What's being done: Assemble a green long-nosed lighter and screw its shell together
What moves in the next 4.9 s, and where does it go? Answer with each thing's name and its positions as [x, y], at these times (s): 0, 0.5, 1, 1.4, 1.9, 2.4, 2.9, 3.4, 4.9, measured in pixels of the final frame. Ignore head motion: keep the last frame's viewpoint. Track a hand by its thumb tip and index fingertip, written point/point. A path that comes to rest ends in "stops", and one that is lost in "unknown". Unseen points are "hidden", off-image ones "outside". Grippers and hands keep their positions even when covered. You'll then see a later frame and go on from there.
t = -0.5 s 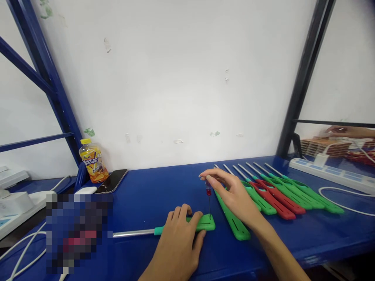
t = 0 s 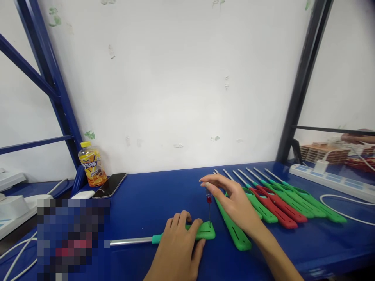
green long-nosed lighter: [188, 232] [188, 233] [188, 233] [189, 233] [188, 232] [189, 232] [189, 222] [195, 197] [194, 202]
small red-handled screwdriver: [209, 201] [209, 201] [209, 201] [207, 200] [203, 189] [198, 199] [205, 209] stops
left hand: [198, 236]/[204, 224] [197, 238]/[202, 224] [197, 239]/[202, 225] [197, 238]/[200, 225] [195, 238]/[200, 223] [196, 239]/[201, 226] [199, 226]/[201, 213] [177, 209]/[178, 201] [178, 217]/[181, 218]
right hand: [206, 182]/[200, 184] [205, 185]/[200, 186] [205, 186]/[202, 189] [204, 185]/[197, 186] [206, 184]/[207, 188] [201, 204]/[198, 206] [193, 207]/[188, 211] [212, 176]/[211, 186] unknown

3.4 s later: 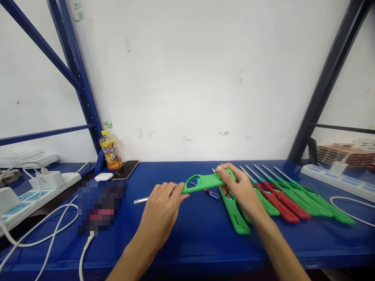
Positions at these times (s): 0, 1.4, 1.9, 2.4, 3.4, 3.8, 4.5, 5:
green long-nosed lighter: [200, 183] [200, 188] [201, 190] [200, 186] [193, 212] stops
left hand: [184, 192]/[185, 186] [184, 199]/[187, 200] [184, 201]/[187, 201] [181, 198]/[185, 197] [175, 212]/[179, 213] [175, 210]/[180, 213] [174, 210]/[179, 213] [167, 215]/[172, 215]

